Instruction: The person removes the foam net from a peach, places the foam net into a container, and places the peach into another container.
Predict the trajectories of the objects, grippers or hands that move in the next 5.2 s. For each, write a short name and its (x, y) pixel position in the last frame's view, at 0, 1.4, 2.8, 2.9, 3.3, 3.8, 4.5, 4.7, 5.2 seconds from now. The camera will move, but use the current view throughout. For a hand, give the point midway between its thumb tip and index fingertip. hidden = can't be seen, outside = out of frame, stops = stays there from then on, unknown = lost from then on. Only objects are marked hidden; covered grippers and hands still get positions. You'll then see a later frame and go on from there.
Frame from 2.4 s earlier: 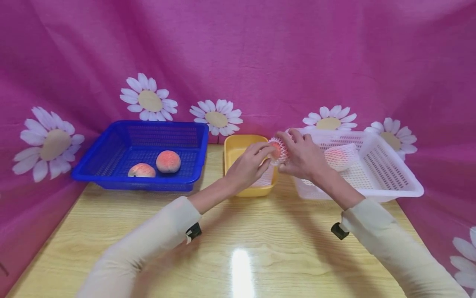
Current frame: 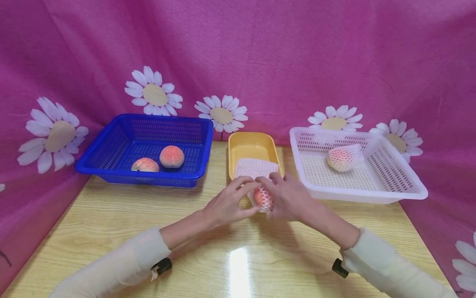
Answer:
pink peach: (262, 197) (257, 211) (259, 209) stops
white foam net sleeve: (265, 199) (259, 212) (262, 210) stops
left hand: (262, 195) (259, 209) (257, 208) (257, 207) (254, 205) (241, 201) (227, 203) stops
right hand: (264, 194) (259, 209) (263, 205) (265, 206) (273, 205) (283, 206) (294, 207) (296, 209) (299, 211)

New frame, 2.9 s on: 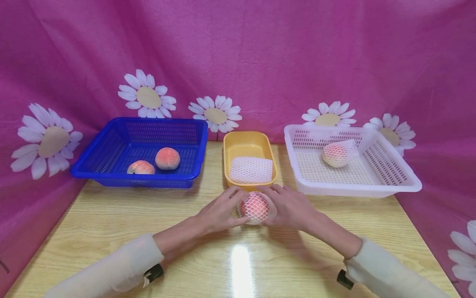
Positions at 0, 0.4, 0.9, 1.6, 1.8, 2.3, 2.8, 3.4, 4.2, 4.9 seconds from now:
left hand: (253, 206) (249, 204) (237, 200) (223, 202) (220, 202) (220, 202) (228, 202) (240, 202) (250, 205) (249, 204)
right hand: (261, 204) (269, 203) (279, 203) (290, 204) (292, 206) (295, 208) (287, 205) (273, 204) (256, 205) (253, 206)

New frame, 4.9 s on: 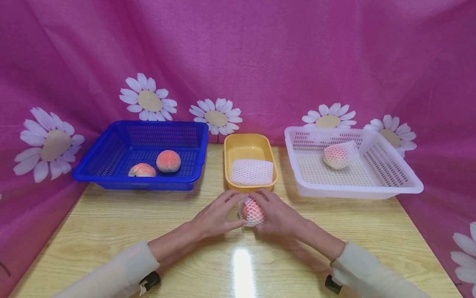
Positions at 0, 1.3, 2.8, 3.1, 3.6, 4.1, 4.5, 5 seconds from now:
pink peach: (254, 211) (262, 200) (257, 196) (256, 196) (253, 197) (246, 192) (242, 191) (235, 190)
white foam net sleeve: (255, 212) (262, 201) (258, 197) (258, 196) (259, 196) (262, 190) (260, 182) (254, 168)
left hand: (250, 206) (250, 197) (255, 194) (255, 194) (255, 197) (250, 193) (244, 192) (238, 192)
right hand: (254, 208) (264, 198) (258, 190) (257, 189) (259, 191) (266, 186) (266, 181) (261, 166)

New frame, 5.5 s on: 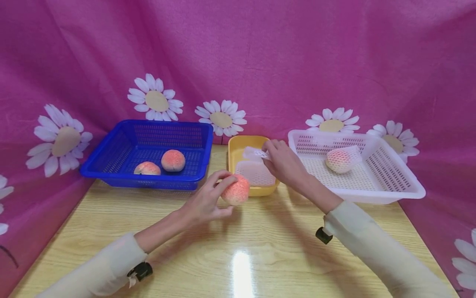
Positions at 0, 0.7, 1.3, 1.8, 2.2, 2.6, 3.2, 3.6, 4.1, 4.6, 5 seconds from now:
pink peach: (235, 190) (233, 190) (229, 188) (218, 176) (206, 164) (198, 159) (192, 156) (189, 154) stops
white foam net sleeve: (255, 154) (249, 152) (248, 159) (251, 163) (250, 165) (250, 165) (260, 164) stops
left hand: (239, 192) (236, 191) (233, 189) (222, 178) (210, 166) (204, 161) (198, 157) (195, 156) (194, 155) stops
right hand: (266, 155) (261, 154) (255, 164) (253, 169) (250, 172) (246, 169) (232, 166) (221, 169) (214, 170) (209, 172) (205, 172)

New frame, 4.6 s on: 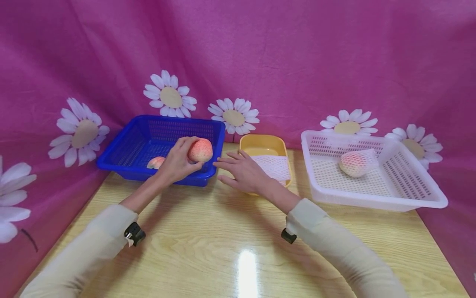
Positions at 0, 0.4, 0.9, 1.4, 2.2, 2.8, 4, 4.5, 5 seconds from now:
pink peach: (200, 151) (198, 150) (200, 152) (201, 152) (203, 153) (202, 155) (201, 160) stops
left hand: (206, 152) (204, 150) (205, 151) (206, 152) (208, 154) (207, 157) stops
right hand: (220, 170) (216, 169) (216, 169) (213, 171) stops

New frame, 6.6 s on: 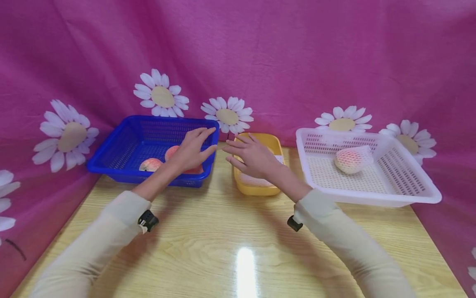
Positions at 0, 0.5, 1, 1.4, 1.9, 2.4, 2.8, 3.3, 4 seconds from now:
left hand: (220, 138) (239, 142) (256, 150) (267, 155) (281, 161) (295, 167) (304, 170) (317, 178) (326, 182)
right hand: (228, 154) (249, 150) (269, 151) (283, 151) (300, 152) (313, 153) (319, 153) (324, 155) (328, 156)

